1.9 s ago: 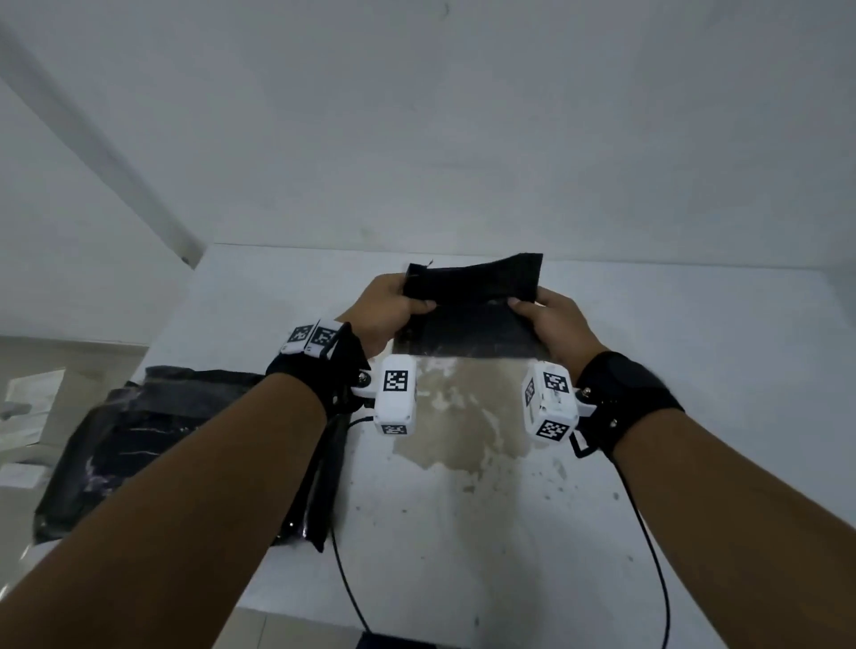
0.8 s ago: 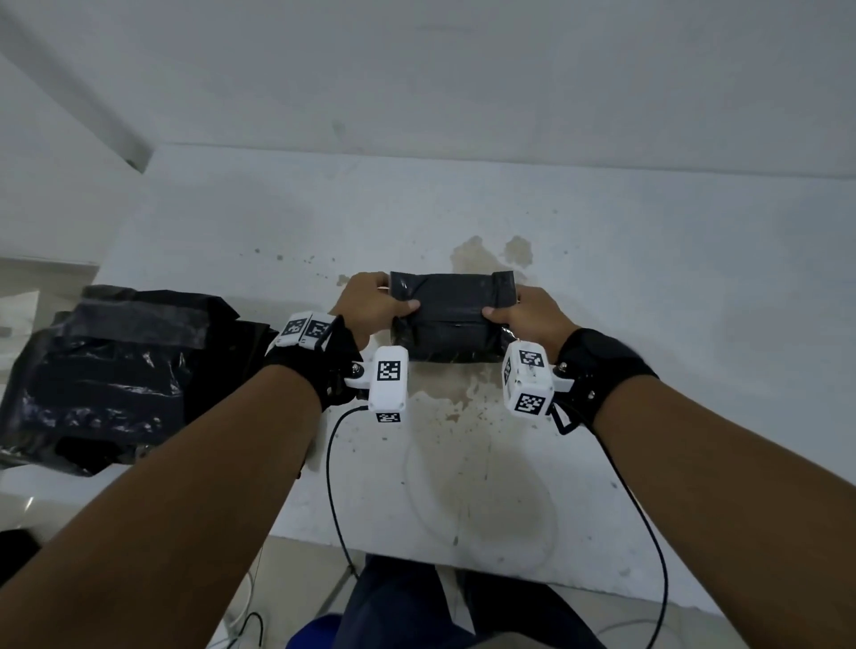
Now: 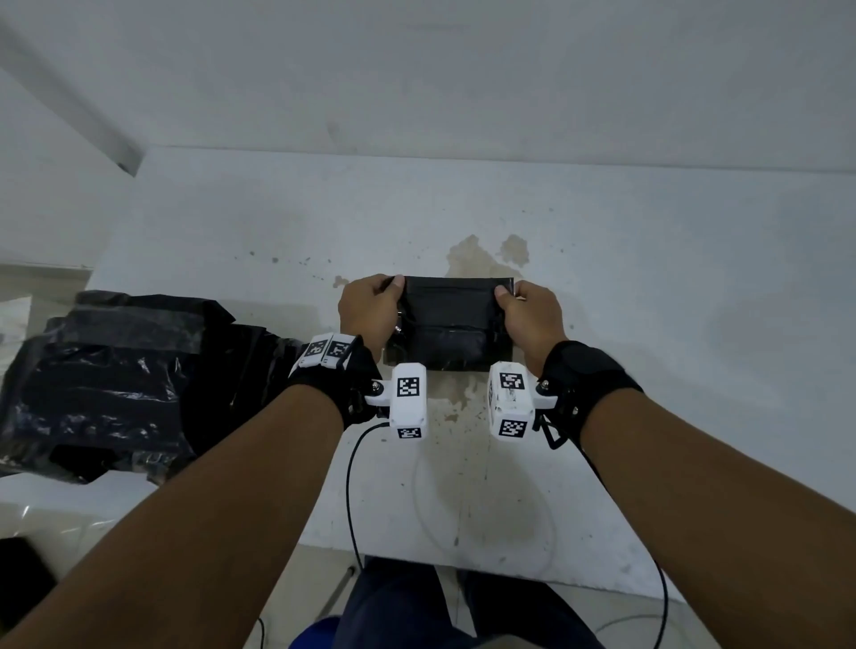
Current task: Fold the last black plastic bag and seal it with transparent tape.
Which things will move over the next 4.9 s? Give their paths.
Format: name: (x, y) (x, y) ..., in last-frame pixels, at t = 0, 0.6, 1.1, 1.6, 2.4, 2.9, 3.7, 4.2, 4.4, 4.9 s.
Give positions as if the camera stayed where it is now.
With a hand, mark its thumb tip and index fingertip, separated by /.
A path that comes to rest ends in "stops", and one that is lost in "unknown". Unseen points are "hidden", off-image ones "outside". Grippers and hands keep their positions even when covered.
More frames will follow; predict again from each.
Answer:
folded black plastic bag: (451, 322) (446, 323) (443, 324) (452, 341) (454, 345) (482, 352) stops
left hand: (399, 275)/(410, 286) (393, 276)/(401, 292) (419, 321)/(400, 307) (402, 337)/(398, 335) (402, 334)/(397, 341) (527, 320)/(516, 332) (694, 422)/(690, 431) (705, 423)/(697, 430) (726, 429)/(722, 436) (724, 428)/(716, 432)
right hand: (499, 288)/(510, 308) (476, 286)/(483, 297) (482, 319)/(484, 326) (498, 334)/(512, 345) (510, 329)/(525, 344) (640, 353)/(661, 341) (796, 477)/(812, 460) outside outside outside

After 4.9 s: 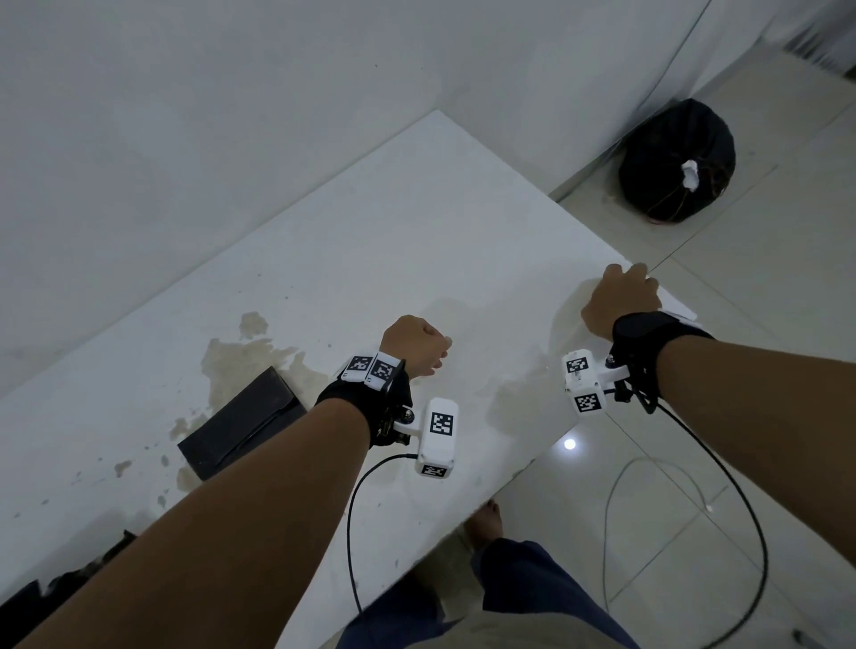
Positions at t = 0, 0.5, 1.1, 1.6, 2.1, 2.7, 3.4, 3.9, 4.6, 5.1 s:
strip of transparent tape: hidden hidden hidden hidden hidden hidden hidden (52, 322) (26, 342) (94, 352)
left hand: (446, 336)/(443, 343) (479, 364)/(472, 368) (493, 390)/(485, 390) (488, 392)/(486, 389) (521, 352)/(508, 354) (518, 254)/(509, 241) (228, 202)/(218, 194) (14, 299)/outside outside outside
right hand: (598, 305)/(614, 283) (593, 305)/(609, 289) (495, 368)/(496, 366) (512, 369)/(507, 376) (520, 353)/(529, 349) (530, 273)/(549, 276) (246, 222)/(266, 229) (59, 315)/(67, 307) (90, 357)/(113, 363) (195, 334)/(217, 334)

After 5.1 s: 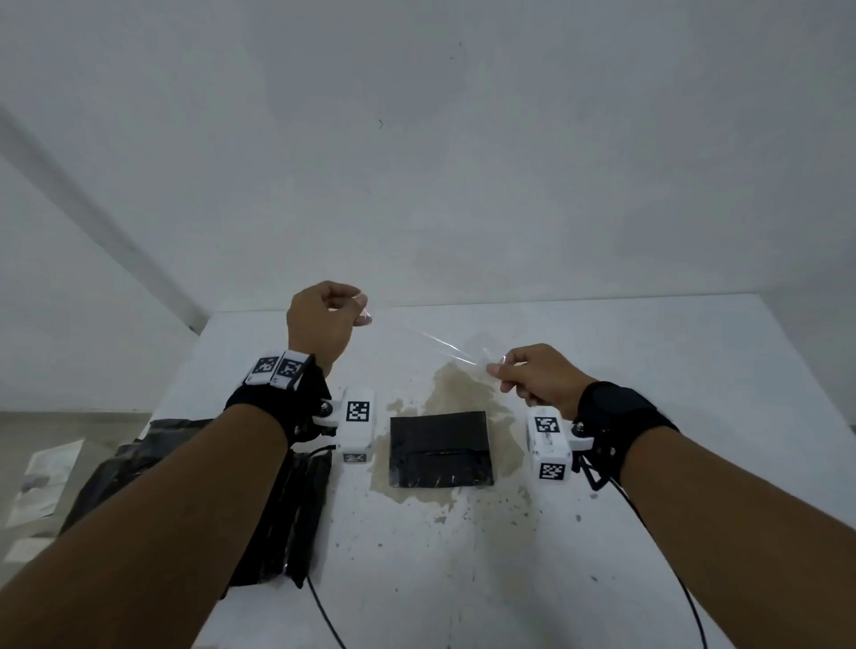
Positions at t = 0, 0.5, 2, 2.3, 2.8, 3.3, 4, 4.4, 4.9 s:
strip of transparent tape: (431, 340) (436, 369) (436, 439) (437, 446) (438, 447) (440, 449) (439, 448) (447, 447) (470, 444)
left hand: (360, 295)/(359, 295) (367, 362)/(355, 363) (369, 438)/(366, 444) (368, 440)/(364, 446) (368, 441)/(365, 446) (370, 447)/(366, 450) (370, 457)/(356, 447) (439, 419)/(422, 379) (471, 454)/(461, 428)
right hand: (488, 368)/(502, 377) (504, 361)/(521, 367) (501, 421)/(508, 429) (504, 428)/(507, 438) (506, 428)/(506, 438) (508, 431)/(510, 440) (506, 436)/(513, 443) (505, 436)/(510, 440) (507, 430)/(510, 436)

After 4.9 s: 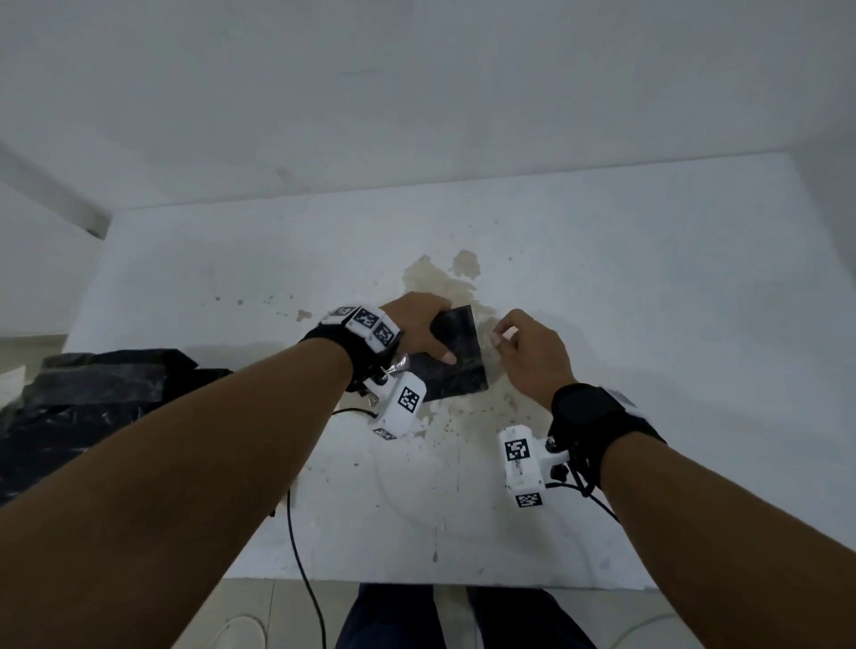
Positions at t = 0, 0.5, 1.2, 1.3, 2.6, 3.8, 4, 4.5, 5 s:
folded black plastic bag: (439, 357) (429, 319) (434, 321) (435, 320) (455, 294) (441, 305) (438, 304) (435, 276) (442, 226)
strip of transparent tape: (452, 351) (438, 313) (437, 316) (439, 316) (466, 244) (454, 264) (445, 273) (440, 272) (442, 224)
left hand: (454, 361)/(441, 332) (447, 315)/(447, 285) (458, 303)/(464, 283) (459, 300)/(469, 283) (448, 231)/(441, 221) (433, 247)/(437, 247) (436, 250)/(438, 253) (427, 206)/(408, 168) (412, 248)/(368, 216)
right hand: (495, 333)/(499, 339) (497, 271)/(501, 289) (473, 281)/(475, 302) (476, 278)/(475, 298) (483, 237)/(493, 247) (480, 252)/(468, 254) (457, 260)/(462, 257) (472, 249)/(477, 264) (499, 220)/(496, 228)

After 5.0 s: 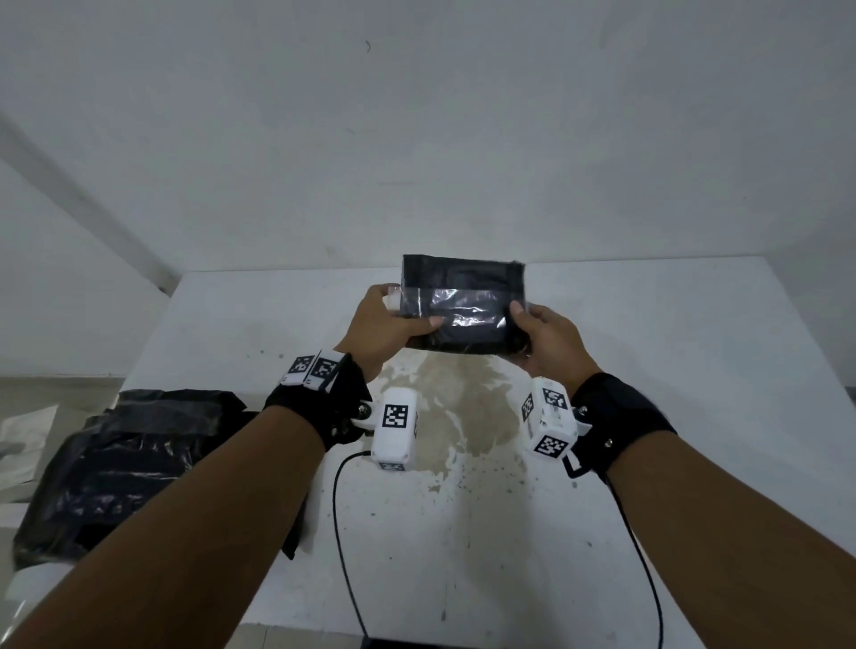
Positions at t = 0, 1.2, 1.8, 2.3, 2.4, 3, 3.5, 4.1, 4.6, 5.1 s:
folded black plastic bag: (463, 305) (461, 367) (456, 373) (458, 372) (460, 372) (456, 375) (455, 374) (464, 371) stops
strip of transparent tape: (463, 304) (448, 330) (431, 334) (430, 330) (430, 329) (428, 324) (436, 335) (439, 332) (445, 327) (435, 330)
left hand: (438, 322)/(403, 294) (433, 302)/(422, 287) (416, 315)/(401, 307) (453, 311)/(443, 293) (453, 315)/(442, 300) (423, 311)/(410, 296) (419, 313)/(397, 294) (412, 313)/(409, 293) (436, 298)/(440, 302) (429, 286)/(392, 285)
right hand: (510, 303)/(507, 309) (452, 350)/(449, 337) (448, 355)/(447, 347) (451, 353)/(446, 341) (450, 353)/(445, 338) (449, 355)/(445, 343) (447, 353)/(444, 342) (455, 348)/(452, 339) stops

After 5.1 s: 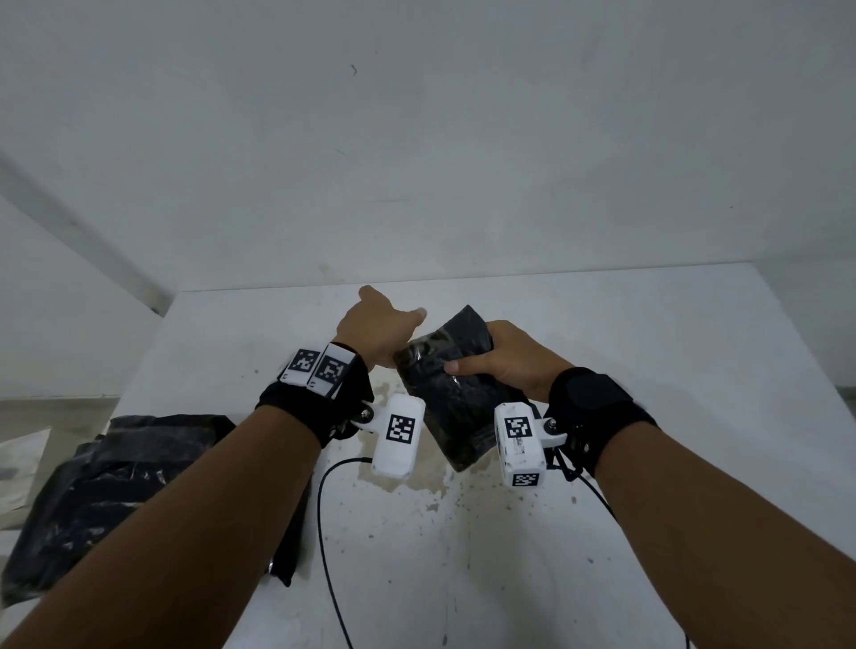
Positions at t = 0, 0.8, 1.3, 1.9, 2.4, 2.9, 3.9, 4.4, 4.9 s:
folded black plastic bag: (456, 388) (460, 361) (439, 368) (454, 363) (450, 371) (436, 343) (300, 371) (193, 397) (124, 426)
strip of transparent tape: (428, 349) (453, 306) (438, 322) (448, 323) (440, 325) (429, 343) (297, 374) (185, 405) (117, 427)
left hand: (421, 305)/(384, 304) (432, 297)/(408, 272) (422, 299)/(416, 288) (432, 311)/(437, 303) (451, 326)/(438, 319) (394, 288)/(393, 301) (258, 364)/(259, 375) (154, 374)/(143, 396) (111, 403)/(95, 414)
right hand: (448, 367)/(445, 356) (464, 290)/(479, 273) (451, 316)/(465, 302) (460, 315)/(453, 305) (451, 320)/(455, 333) (440, 343)/(438, 326) (348, 351)/(354, 356) (216, 384)/(227, 391) (132, 443)/(122, 438)

